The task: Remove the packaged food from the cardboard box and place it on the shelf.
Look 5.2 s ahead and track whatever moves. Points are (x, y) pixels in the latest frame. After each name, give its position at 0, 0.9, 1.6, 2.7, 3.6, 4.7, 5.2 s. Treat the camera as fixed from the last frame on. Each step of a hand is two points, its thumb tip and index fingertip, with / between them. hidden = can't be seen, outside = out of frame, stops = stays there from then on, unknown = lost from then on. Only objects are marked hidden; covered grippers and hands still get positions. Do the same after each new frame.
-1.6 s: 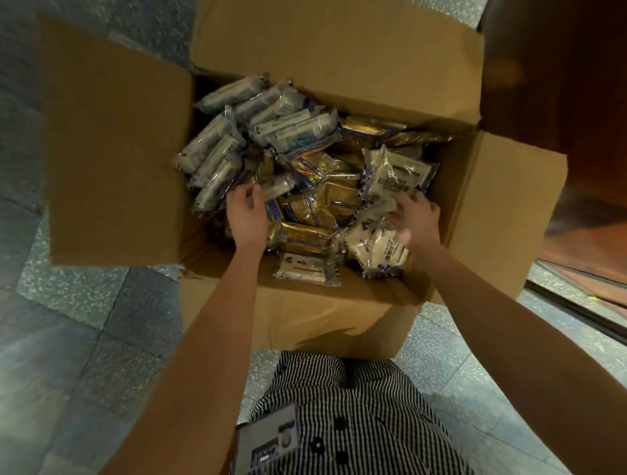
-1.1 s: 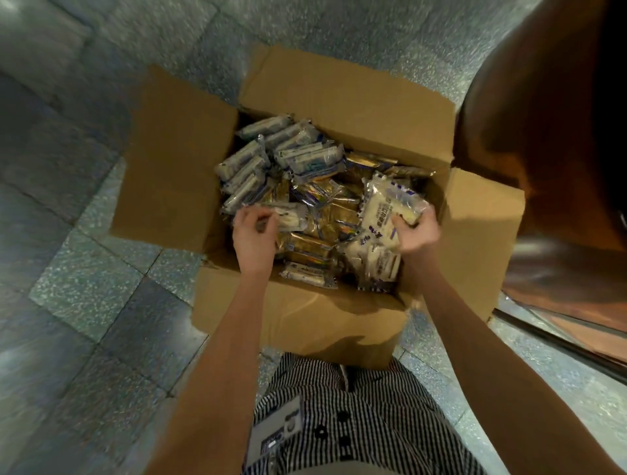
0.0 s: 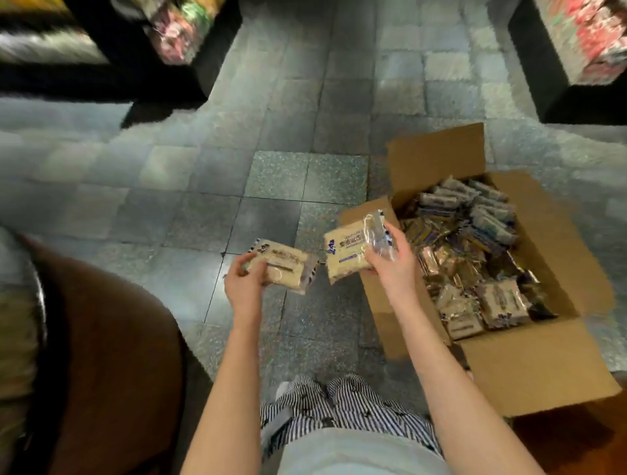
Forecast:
clear-wrapped toast packet: (281, 264) outside hidden hidden hidden hidden hidden
clear-wrapped toast packet: (355, 245) outside outside outside outside outside outside
left hand: (263, 263)/(257, 255) outside outside unknown
right hand: (366, 249)/(381, 221) outside outside outside outside outside outside

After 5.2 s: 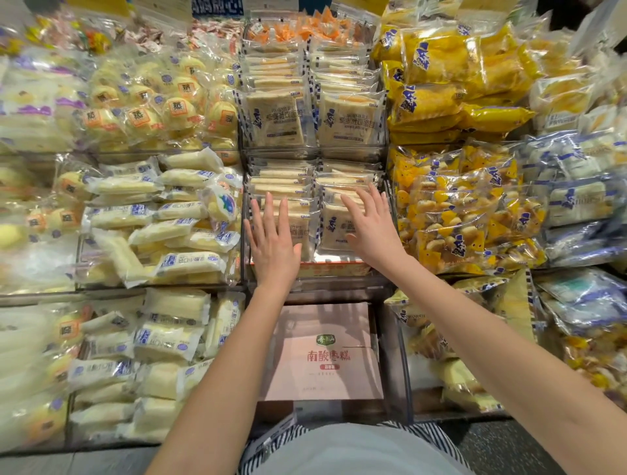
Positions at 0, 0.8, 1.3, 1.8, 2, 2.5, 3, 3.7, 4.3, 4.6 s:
clear-wrapped toast packet: (289, 225) (286, 240) stops
left hand: (298, 244)/(278, 199) (501, 332)/(491, 287) outside outside outside outside outside outside outside outside
right hand: (351, 230)/(346, 190) (551, 342)/(574, 320) outside outside outside outside outside outside outside outside

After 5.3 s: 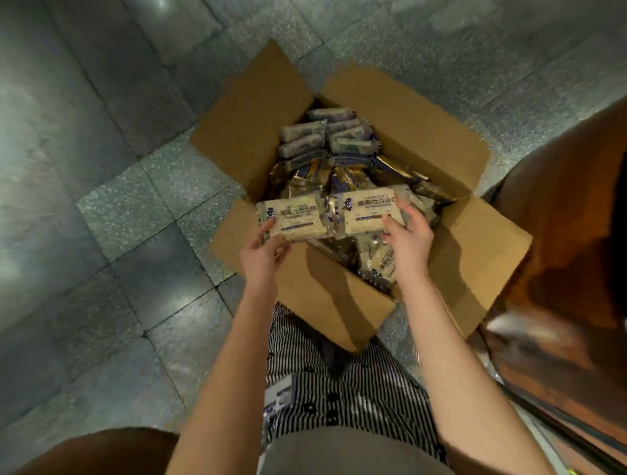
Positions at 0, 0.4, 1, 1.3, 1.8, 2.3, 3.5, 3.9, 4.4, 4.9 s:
clear-wrapped toast packet: (294, 217) (189, 335) outside outside outside hidden outside outside outside outside
clear-wrapped toast packet: (372, 210) (254, 284) outside outside outside outside outside outside outside outside
left hand: (283, 238)/(277, 220) (178, 364)/(172, 355) outside outside outside unknown
right hand: (383, 217)/(395, 199) (276, 278)/(275, 265) outside outside outside outside outside outside outside outside

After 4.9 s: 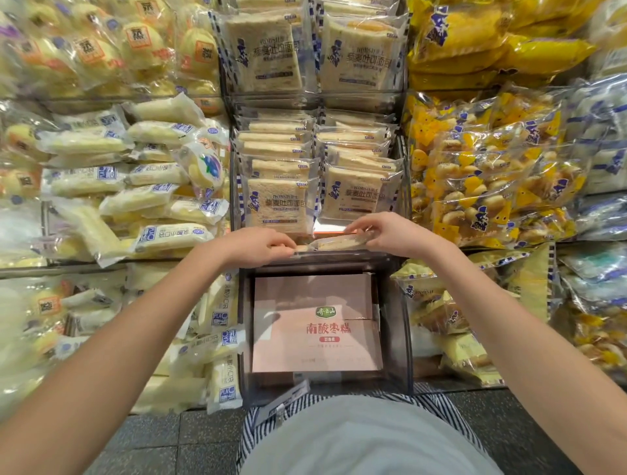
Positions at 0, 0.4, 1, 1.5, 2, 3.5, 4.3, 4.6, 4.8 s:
clear-wrapped toast packet: (294, 250) (293, 249) (298, 256) (313, 296) hidden hidden hidden hidden hidden
clear-wrapped toast packet: (341, 242) (337, 246) (341, 253) (384, 278) hidden hidden hidden hidden hidden
left hand: (294, 248)/(297, 246) (299, 246)/(287, 250) (302, 250)/(300, 235) (439, 315)/(432, 283) outside outside outside outside outside
right hand: (365, 244)/(341, 232) (361, 241)/(354, 242) (352, 250)/(352, 238) (486, 338)/(494, 299) outside outside outside outside outside

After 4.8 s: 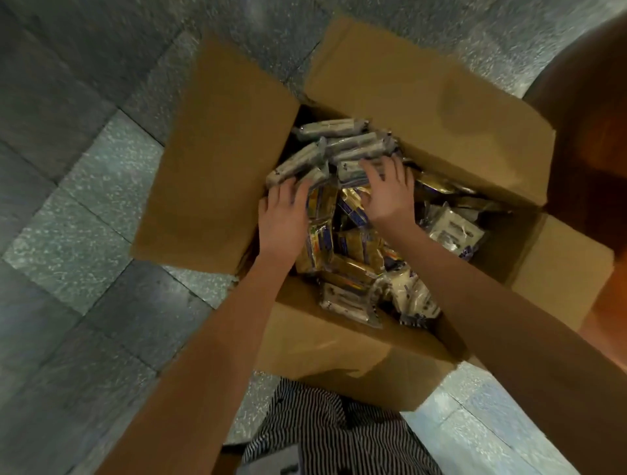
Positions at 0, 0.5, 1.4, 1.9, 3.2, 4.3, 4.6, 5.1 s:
clear-wrapped toast packet with blue trim: (310, 179) (315, 194) outside outside outside outside outside outside
clear-wrapped toast packet with blue trim: (362, 170) (360, 192) outside outside outside outside outside outside
left hand: (298, 214)/(303, 183) (296, 219)/(302, 193) outside outside outside outside outside outside
right hand: (366, 191)/(366, 161) (378, 202)/(370, 181) outside outside outside outside outside outside

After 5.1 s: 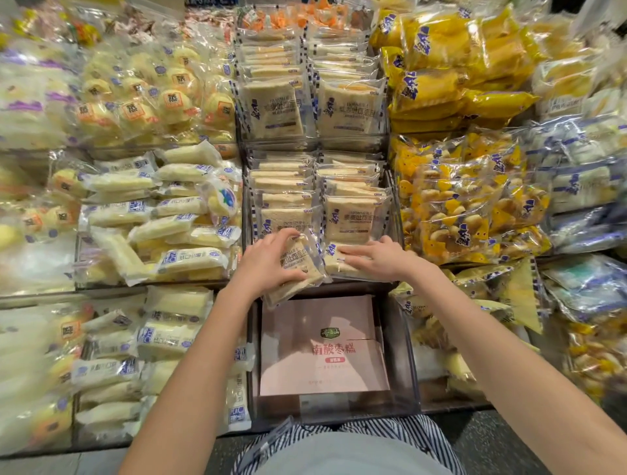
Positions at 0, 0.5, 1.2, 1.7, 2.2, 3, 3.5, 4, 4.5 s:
clear-wrapped toast packet with blue trim: (296, 266) (290, 226) (300, 234) (293, 242) (290, 238) (293, 230) (293, 250) (298, 259) (299, 262)
clear-wrapped toast packet with blue trim: (348, 261) (362, 236) (361, 229) (356, 250) (340, 259) (343, 261) (343, 261) (342, 261) (348, 259)
left hand: (310, 274)/(299, 231) (276, 225)/(283, 190) (293, 234)/(301, 201) (278, 240)/(288, 213) (280, 232)/(286, 213) (288, 231)/(291, 222) (295, 261)/(301, 243) (303, 260)/(308, 249) (305, 263)/(311, 257)
right hand: (344, 259)/(338, 247) (370, 239)/(366, 216) (369, 231)/(364, 214) (368, 253)/(359, 244) (343, 261)/(347, 260) (350, 228)/(344, 229) (347, 235)/(341, 234) (348, 257)/(345, 257) (337, 266)/(337, 270)

